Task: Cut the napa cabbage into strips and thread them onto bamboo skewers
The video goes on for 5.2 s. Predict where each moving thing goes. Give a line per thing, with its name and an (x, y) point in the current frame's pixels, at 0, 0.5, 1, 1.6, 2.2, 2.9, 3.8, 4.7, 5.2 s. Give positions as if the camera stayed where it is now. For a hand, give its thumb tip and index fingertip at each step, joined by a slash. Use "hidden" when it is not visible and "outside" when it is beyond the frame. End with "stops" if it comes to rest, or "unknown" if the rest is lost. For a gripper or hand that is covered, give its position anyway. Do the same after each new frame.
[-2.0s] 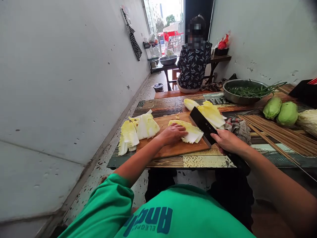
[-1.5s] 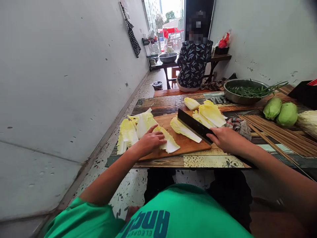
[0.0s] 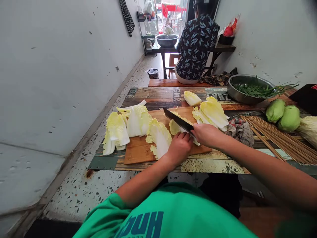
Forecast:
black cleaver: (182, 123) (208, 120) (201, 128) (203, 128) (200, 129) (198, 134) (198, 130) stops
napa cabbage leaf: (180, 130) (184, 131) (114, 123) (114, 127) (114, 127) (114, 127) hidden hidden hidden
napa cabbage leaf: (159, 138) (159, 138) (159, 138) (170, 135) (191, 135) (190, 138) (131, 137) stops
left hand: (192, 142)/(191, 139) (191, 136)/(192, 133) (116, 130)/(123, 127) (166, 146)/(170, 143) (191, 144)/(189, 142) (191, 145)/(190, 144) (132, 147)/(137, 141) (144, 122)/(159, 119) (150, 120)/(166, 111)
right hand: (194, 131)/(197, 133) (216, 128)/(216, 132) (210, 136)/(214, 141) (210, 136)/(213, 142) (210, 138)/(213, 143) (205, 140)/(210, 145) (206, 136)/(211, 143) stops

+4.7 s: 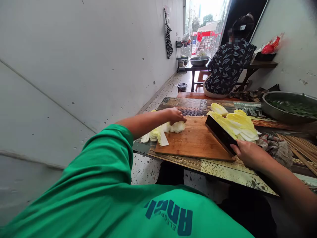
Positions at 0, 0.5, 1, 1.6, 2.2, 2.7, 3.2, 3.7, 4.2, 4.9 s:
black cleaver: (223, 136) (224, 137) (224, 137) (226, 136) (222, 142) (222, 142) (222, 143) (219, 139) (238, 142) (215, 135)
napa cabbage leaf: (174, 126) (178, 124) (181, 107) (202, 107) (211, 142) (212, 143) (212, 143) (213, 143) (212, 143) (208, 141)
left hand: (173, 123)/(185, 123) (178, 123)/(192, 117) (179, 107)/(177, 105) (199, 112)/(197, 110) (213, 153)/(211, 151) (215, 154)/(212, 152) (215, 153)/(213, 152) (215, 153)/(213, 151) (213, 151)/(214, 151) (209, 147)/(213, 148)
right hand: (231, 145)/(234, 152) (231, 145)/(234, 152) (232, 145)/(235, 151) (235, 144)/(235, 150) (234, 152)/(235, 156) (234, 152)/(236, 156) (233, 152)/(237, 157) (230, 149)/(233, 153) (250, 154)/(254, 160) (222, 141)/(227, 145)

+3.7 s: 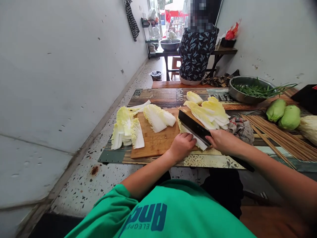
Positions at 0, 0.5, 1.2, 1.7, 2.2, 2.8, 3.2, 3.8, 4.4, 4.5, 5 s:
black cleaver: (197, 130) (214, 130) (194, 126) (208, 117) (204, 125) (203, 126) (206, 125) (212, 123) (204, 131) (204, 131) (201, 129)
napa cabbage leaf: (192, 135) (191, 135) (187, 135) (186, 136) (135, 131) stops
napa cabbage leaf: (156, 119) (156, 119) (156, 119) (156, 119) (156, 119) (158, 117) (138, 72) (200, 136) (194, 133) stops
left hand: (195, 144)/(193, 143) (194, 142)/(194, 142) (190, 140)/(193, 140) (182, 139)/(188, 137) (133, 129)/(140, 129) (154, 121)/(162, 114) (135, 72)/(136, 66) (199, 130)/(200, 130) (199, 148)/(198, 145) stops
right hand: (208, 137)/(211, 140) (225, 139)/(228, 144) (200, 132)/(205, 134) (214, 125)/(218, 127) (211, 133)/(215, 139) (212, 133)/(215, 139) (213, 133)/(215, 139) (219, 132)/(219, 137) (213, 141)/(216, 145) (213, 140)/(216, 145) (211, 138)/(214, 142)

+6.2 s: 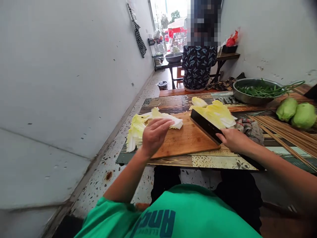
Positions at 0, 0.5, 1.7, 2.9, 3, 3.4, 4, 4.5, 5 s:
black cleaver: (208, 128) (208, 126) (211, 125) (212, 132) (210, 135) (208, 135) (211, 132) (209, 127) (206, 127)
napa cabbage leaf: (158, 120) (151, 133) (151, 132) (151, 132) (151, 132) (151, 132) (151, 132) hidden hidden
napa cabbage leaf: (171, 121) (171, 121) (175, 123) (203, 136) (201, 138) (199, 136) (199, 137) (148, 115) hidden
left hand: (169, 128)/(175, 124) (162, 131)/(166, 129) (166, 127)/(174, 121) (205, 152)/(205, 146) (205, 150)/(205, 146) (206, 148)/(205, 146) (205, 148)/(205, 146) (161, 123)/(162, 123) (168, 128)/(177, 121)
right hand: (217, 134)/(221, 137) (216, 133)/(220, 138) (219, 135)/(221, 140) (224, 143)/(227, 146) (223, 146)/(226, 149) (219, 144)/(223, 148) (220, 136)/(224, 138) (216, 134)/(220, 138) (215, 135)/(218, 137)

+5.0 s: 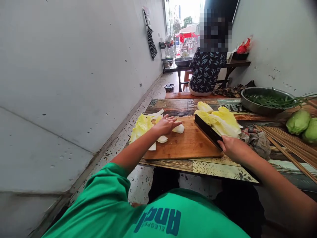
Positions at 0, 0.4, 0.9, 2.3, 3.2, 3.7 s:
black cleaver: (210, 132) (212, 131) (214, 132) (205, 139) (215, 136) (214, 136)
napa cabbage leaf: (173, 126) (175, 120) (193, 143) (197, 144) (153, 130) (148, 128)
left hand: (172, 130)/(181, 123) (174, 123)/(183, 120) (197, 138)/(202, 137) (200, 151)/(200, 151) (164, 131)/(168, 130) (176, 130)/(176, 127)
right hand: (219, 141)/(222, 144) (220, 141)/(222, 144) (222, 141)/(225, 144) (216, 148)/(220, 153) (224, 145)/(229, 149) (224, 146)/(227, 151)

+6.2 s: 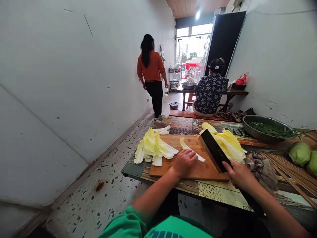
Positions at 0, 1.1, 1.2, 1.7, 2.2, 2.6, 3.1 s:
napa cabbage leaf: (191, 150) (177, 147) stops
left hand: (195, 159)/(195, 158) (187, 163)/(186, 167) (187, 163)/(186, 166) (186, 162)/(188, 166) (185, 163)/(188, 167) (186, 164)/(187, 168) (186, 167)/(186, 170)

